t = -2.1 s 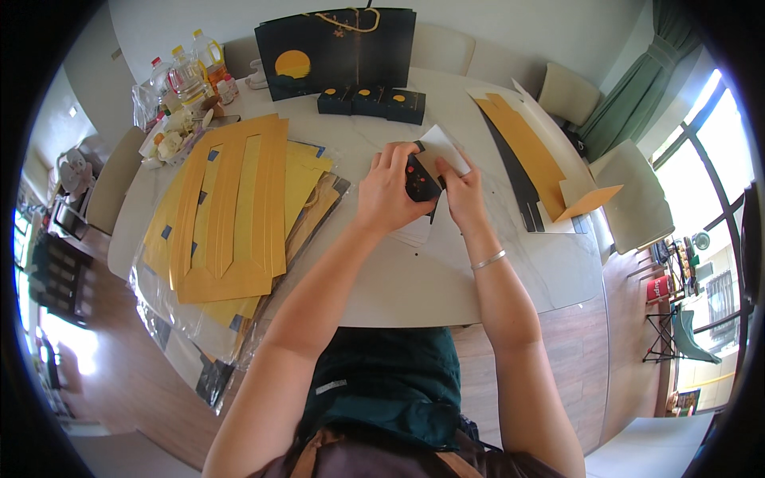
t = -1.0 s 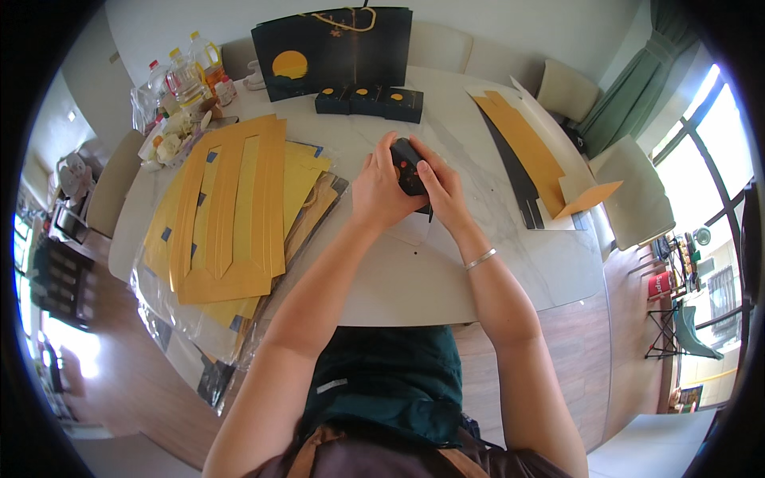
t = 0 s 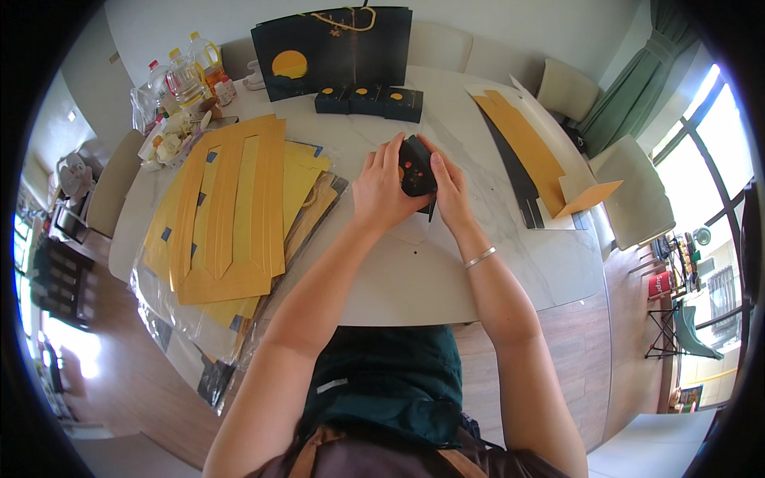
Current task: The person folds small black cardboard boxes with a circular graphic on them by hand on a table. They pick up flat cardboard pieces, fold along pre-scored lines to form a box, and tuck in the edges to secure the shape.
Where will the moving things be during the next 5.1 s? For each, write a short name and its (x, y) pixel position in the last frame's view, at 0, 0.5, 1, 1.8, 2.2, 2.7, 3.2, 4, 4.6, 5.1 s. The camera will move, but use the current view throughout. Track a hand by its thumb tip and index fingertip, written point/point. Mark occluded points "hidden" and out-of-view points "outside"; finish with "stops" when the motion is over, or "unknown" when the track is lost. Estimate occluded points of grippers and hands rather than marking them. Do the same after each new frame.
small black cardboard box with moon graphic: (416, 167) (416, 167) (416, 168) (404, 162) (404, 161) (400, 160) (404, 155) (404, 181) (406, 168) (393, 146)
left hand: (424, 190)/(403, 135) (425, 188)/(406, 135) (428, 187)/(408, 134) (418, 177)/(400, 136) (422, 177)/(400, 136) (418, 171)/(397, 139) (374, 136)/(408, 141) (393, 149)/(393, 151) (392, 145)/(384, 136) (376, 144)/(358, 139)
right hand: (433, 154)/(419, 138) (429, 155)/(422, 140) (427, 157)/(422, 142) (413, 167)/(414, 143) (414, 167)/(412, 143) (407, 177)/(416, 140) (408, 188)/(435, 130) (407, 211)/(414, 140) (408, 197)/(424, 137) (403, 189)/(419, 148)

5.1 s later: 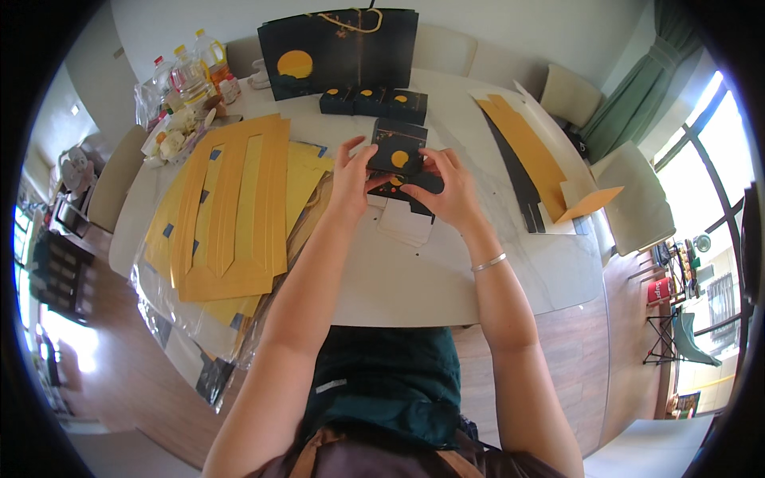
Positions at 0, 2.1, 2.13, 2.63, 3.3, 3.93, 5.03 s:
small black cardboard box with moon graphic: (397, 148) (435, 102) stops
flat black and white box blanks: hidden (411, 235) (411, 235) (416, 208) (431, 204) (435, 211) (438, 224)
left hand: (380, 145)/(361, 140) (435, 146)/(398, 119) (436, 145)/(399, 119) (411, 172)/(381, 143) (404, 181)/(388, 160) (408, 178)/(397, 157) (374, 148)/(422, 156)
right hand: (405, 191)/(422, 151) (444, 126)/(460, 118) (446, 125)/(462, 118) (461, 137)/(463, 139) (429, 189)/(447, 157) (446, 178)/(461, 181) (436, 168)/(436, 163)

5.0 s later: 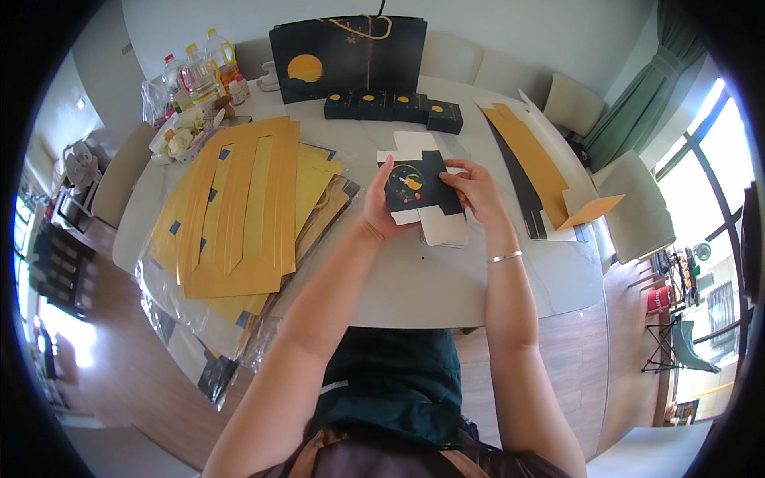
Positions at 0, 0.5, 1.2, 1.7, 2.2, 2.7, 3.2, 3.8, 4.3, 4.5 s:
small black cardboard box with moon graphic: (420, 186) (400, 178) (416, 175) (429, 157) (425, 169) (431, 176) (445, 195) (432, 202) (396, 175) (397, 171)
left hand: (383, 154)/(429, 162) (359, 149)/(405, 147) (345, 158)/(407, 145) (406, 175)/(399, 144) (395, 164)/(392, 156) (410, 174)/(409, 168) (429, 186)/(430, 182) (419, 170)/(457, 178) (385, 155)/(411, 155) (391, 157)/(404, 151)
right hand: (442, 174)/(442, 170) (418, 210)/(423, 161) (446, 175)/(437, 160) (466, 153)/(479, 145) (457, 162)/(455, 158) (459, 163)/(463, 158) (456, 161)/(465, 174) (443, 164)/(449, 177) (409, 177)/(420, 159) (399, 187)/(413, 160)

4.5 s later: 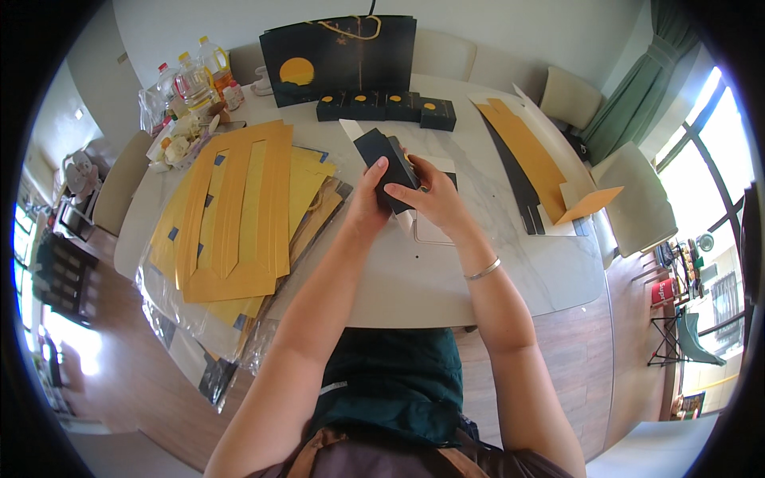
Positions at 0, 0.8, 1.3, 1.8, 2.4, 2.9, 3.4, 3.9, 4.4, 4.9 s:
small black cardboard box with moon graphic: (390, 170) (398, 145) (417, 165) (414, 174) (427, 184) (431, 200) (430, 202) (424, 224) (421, 224) (417, 201)
left hand: (382, 156)/(396, 149) (395, 158)/(404, 155) (415, 171)/(413, 163) (404, 158)/(402, 143) (425, 176)/(408, 150) (426, 178)/(412, 140) (425, 179)/(425, 167) (405, 164)/(410, 156) (404, 172)/(408, 164) (404, 160)/(396, 142)
right hand: (391, 186)/(405, 158) (418, 168)/(432, 136) (439, 155)/(442, 157) (441, 150)/(431, 142) (448, 150)/(434, 152) (452, 154)/(441, 163) (451, 157)/(444, 166) (435, 182)/(430, 181) (438, 177)/(432, 167) (442, 165)/(438, 150)

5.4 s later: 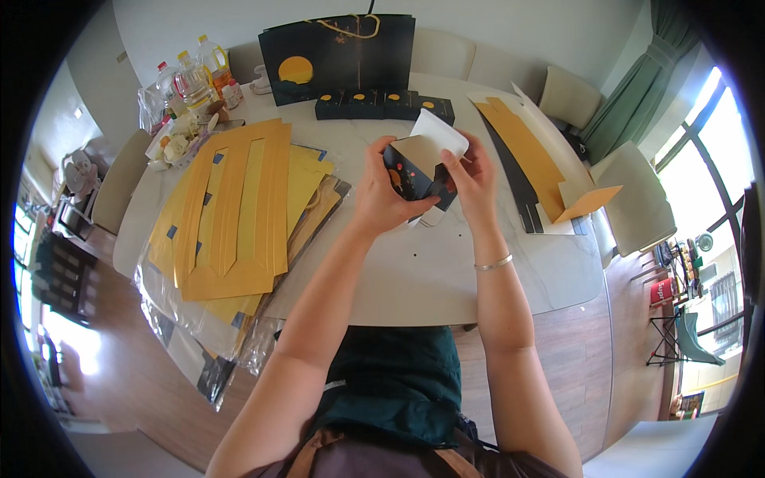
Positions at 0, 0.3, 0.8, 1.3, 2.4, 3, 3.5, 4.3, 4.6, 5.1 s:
left hand: (434, 199)/(395, 139) (426, 195)/(399, 143) (425, 197)/(404, 152) (429, 201)/(408, 149) (431, 206)/(408, 141) (429, 199)/(398, 144) (426, 197)/(402, 148) (426, 205)/(414, 148) (430, 199)/(408, 140) (430, 189)/(402, 142)
right hand: (445, 147)/(449, 136) (435, 156)/(433, 152) (450, 150)/(442, 139) (428, 162)/(421, 139) (449, 156)/(425, 146) (447, 146)/(432, 141) (437, 154)/(438, 153) (433, 160)/(432, 151) (425, 162)/(424, 152) (415, 167)/(416, 148)

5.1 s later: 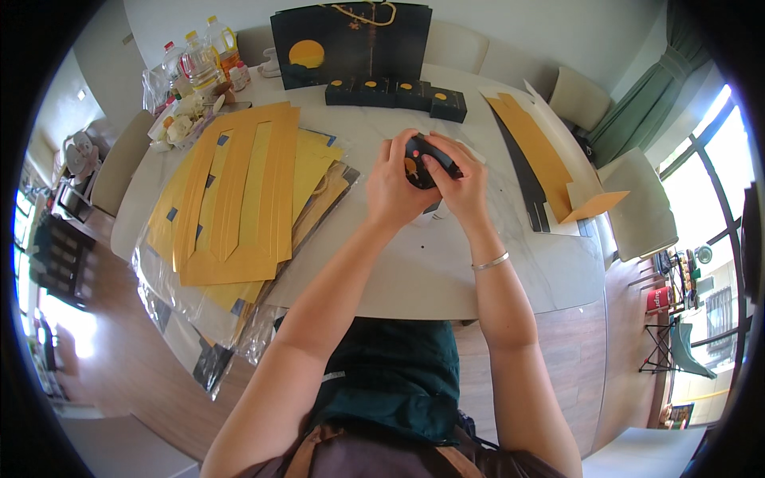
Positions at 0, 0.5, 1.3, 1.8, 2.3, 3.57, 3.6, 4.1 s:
small black cardboard box with moon graphic: (429, 163) (429, 161) (429, 159) (435, 181) (439, 191) (449, 189) (447, 185) (438, 196)
left hand: (441, 181)/(416, 132) (441, 187)/(426, 135) (423, 152)/(415, 138) (431, 161)/(431, 153) (425, 153)/(434, 168) (445, 210)/(452, 151) (443, 205)/(449, 147) (428, 170)/(429, 141)
right hand: (428, 158)/(430, 139) (431, 159)/(433, 136) (442, 166)/(449, 143) (461, 149)/(453, 144) (465, 143)/(457, 148) (482, 138)/(467, 145) (481, 138)/(466, 143) (455, 151)/(445, 150)

